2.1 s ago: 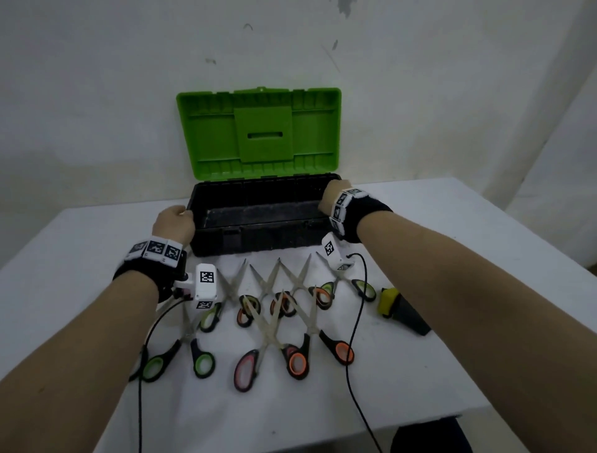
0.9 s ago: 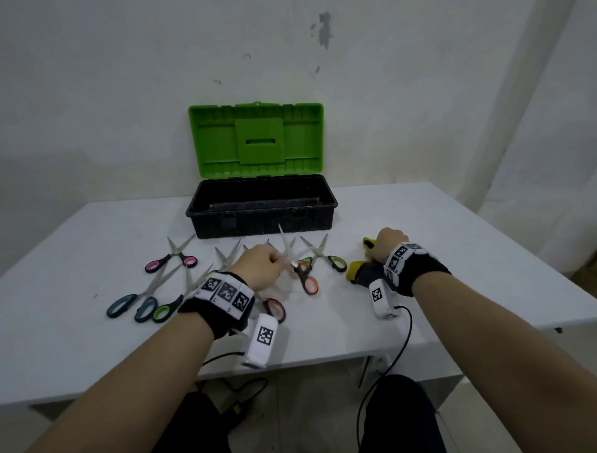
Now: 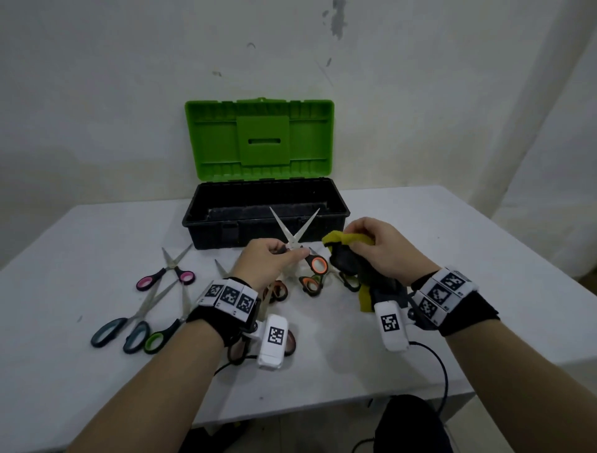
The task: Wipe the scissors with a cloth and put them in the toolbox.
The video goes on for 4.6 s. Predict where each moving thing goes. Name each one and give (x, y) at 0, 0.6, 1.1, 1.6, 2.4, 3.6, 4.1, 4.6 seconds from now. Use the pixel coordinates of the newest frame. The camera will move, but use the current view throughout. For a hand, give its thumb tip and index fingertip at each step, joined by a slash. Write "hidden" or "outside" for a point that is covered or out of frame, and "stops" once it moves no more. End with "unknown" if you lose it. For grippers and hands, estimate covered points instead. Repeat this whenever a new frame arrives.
orange and black scissors: (295, 247) (312, 252) (318, 245) (327, 251) (332, 254) (330, 261) (329, 257) (326, 256)
yellow and dark grey cloth: (362, 269) (368, 278) (361, 285) (365, 282) (370, 283) (376, 281) (379, 274) (379, 281)
left hand: (309, 247)/(285, 264) (324, 258)/(297, 270) (326, 251)/(325, 259) (339, 257)/(336, 261) (342, 264)/(332, 271) (337, 269)/(327, 276) (337, 266)/(330, 271) (335, 267)/(326, 273)
right hand: (351, 240)/(345, 233) (351, 246)/(349, 231) (334, 260)/(335, 245) (341, 242)/(342, 230) (351, 237)/(347, 229) (362, 227)/(361, 225) (369, 219)/(367, 212) (363, 228)/(362, 222)

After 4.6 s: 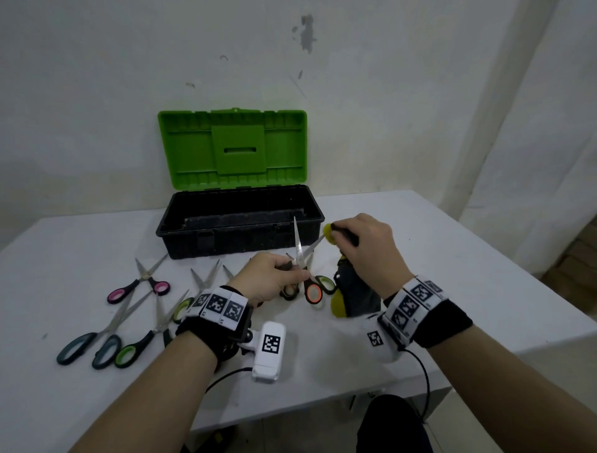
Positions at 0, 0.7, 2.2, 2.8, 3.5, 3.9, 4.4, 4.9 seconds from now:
orange and black scissors: (301, 261) (307, 262) (292, 249) (286, 252) (284, 253) (287, 253) (280, 251) (279, 251)
yellow and dark grey cloth: (350, 282) (346, 293) (345, 281) (338, 293) (357, 276) (349, 282) (330, 298) (327, 305)
left hand: (308, 270)/(301, 277) (297, 269)/(299, 268) (287, 241)/(288, 245) (284, 241)/(287, 246) (278, 242)/(281, 246) (283, 244)/(286, 246) (274, 236)/(287, 251) (274, 236)/(287, 250)
right hand: (334, 231)/(333, 226) (321, 252)/(319, 245) (327, 227)/(325, 222) (311, 249)/(308, 243) (339, 220)/(337, 215) (329, 224)/(327, 222) (298, 244)/(295, 243) (293, 261)/(290, 255)

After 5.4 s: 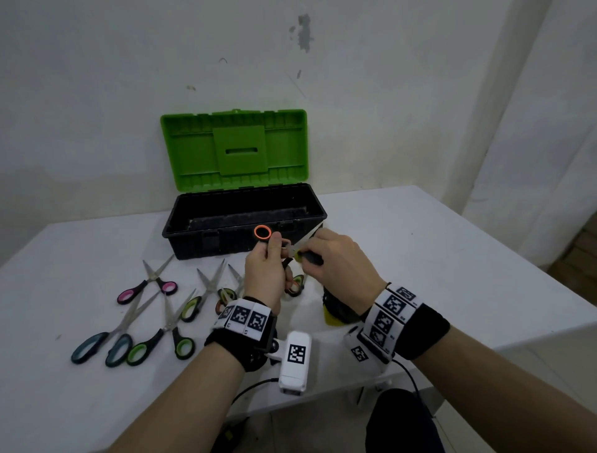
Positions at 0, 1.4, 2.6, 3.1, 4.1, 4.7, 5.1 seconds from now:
orange and black scissors: (286, 250) (287, 249) (298, 258) (303, 259) (309, 263) stops
yellow and dark grey cloth: (336, 301) (332, 300) (354, 291) (347, 295) (357, 287) (346, 302) (351, 300)
left hand: (275, 233)/(289, 244) (275, 232)/(291, 244) (300, 260)/(298, 255) (305, 256)/(305, 267) (310, 261)/(311, 270) stops
right hand: (305, 260)/(300, 256) (301, 256)/(302, 257) (330, 249)/(326, 242) (321, 245)/(318, 246) (337, 234)/(333, 228) (318, 260)/(314, 257) (323, 255)/(320, 252)

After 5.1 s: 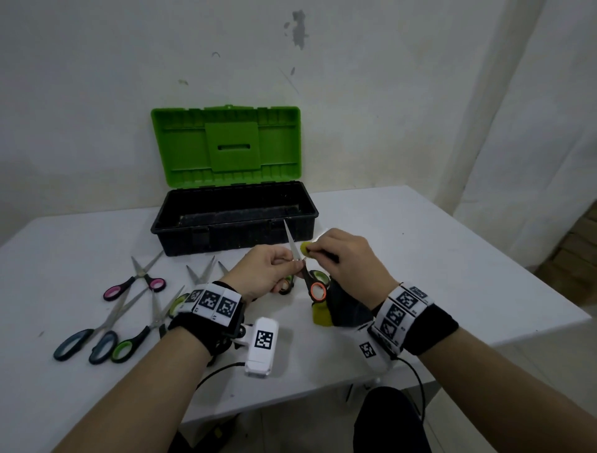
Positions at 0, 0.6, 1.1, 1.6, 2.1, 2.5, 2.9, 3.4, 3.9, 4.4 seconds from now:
orange and black scissors: (300, 262) (297, 263) (296, 264) (298, 257) (288, 247) (289, 248) (291, 248) (292, 247) (291, 249) (278, 244)
yellow and dark grey cloth: (340, 299) (350, 287) (349, 286) (338, 298) (334, 289) (340, 280) (346, 279) (340, 288) (336, 286) (324, 296)
left hand: (301, 262)/(298, 272) (300, 264)/(296, 275) (298, 266)/(293, 275) (296, 253)/(290, 241) (284, 234)/(286, 240) (282, 235)/(285, 242) (282, 235)/(286, 242) (285, 234)/(288, 243) (285, 236)/(287, 243) (272, 228)/(284, 241)
right hand: (312, 254)/(309, 250) (329, 234)/(326, 230) (325, 232)/(323, 226) (310, 249)/(305, 246) (304, 242)/(299, 237) (320, 221)/(319, 219) (325, 221)/(322, 217) (310, 240)/(306, 235) (315, 230)/(311, 229) (288, 245)/(286, 246)

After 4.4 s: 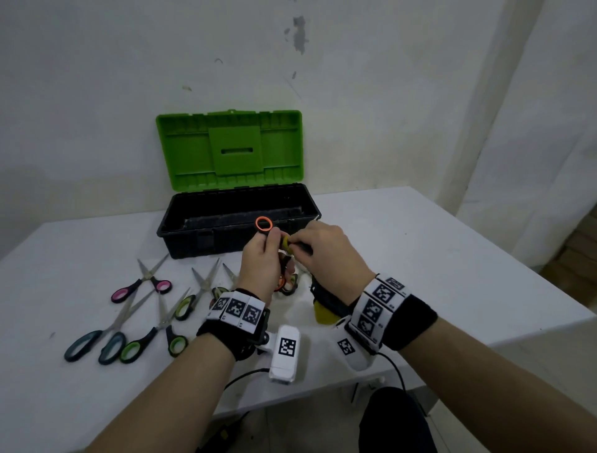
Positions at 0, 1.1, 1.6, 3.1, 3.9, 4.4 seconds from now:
orange and black scissors: (282, 246) (281, 248) (281, 247) (278, 243) (275, 242) (286, 232)
yellow and dark grey cloth: (327, 296) (325, 296) (325, 298) (329, 299) (355, 287) (354, 302)
left hand: (276, 229)/(288, 242) (280, 230)/(291, 245) (278, 227)/(290, 242) (260, 226)/(275, 236) (268, 237)/(272, 235) (276, 224)/(281, 223)
right hand: (292, 246)/(290, 247) (288, 253)/(284, 253) (291, 255)/(285, 256) (299, 253)/(296, 253) (342, 246)/(344, 241) (318, 250)/(326, 255)

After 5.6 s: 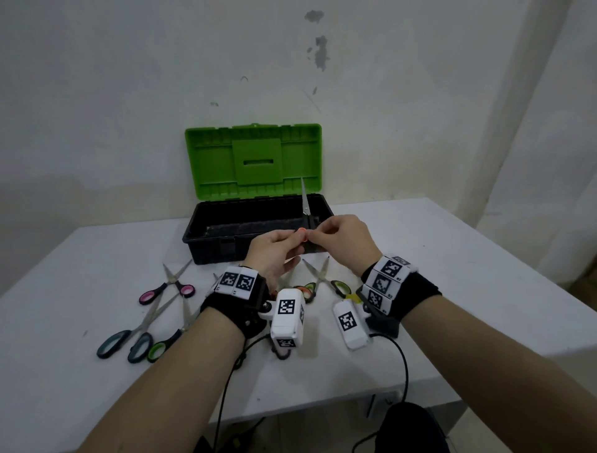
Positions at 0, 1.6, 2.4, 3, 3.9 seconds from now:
yellow and dark grey cloth: (378, 318) (378, 318) (363, 303) (362, 300) (365, 286)
red and black scissors: (262, 329) (262, 329) (258, 321) (261, 284) (308, 261)
left hand: (303, 232)/(303, 234) (216, 230)/(194, 231) (258, 327)/(233, 329) (251, 290)/(246, 308) (311, 265)/(308, 274)
right hand: (307, 230)/(316, 238) (293, 219)/(299, 225) (362, 270)/(367, 277) (355, 279)/(379, 276) (361, 239)/(361, 243)

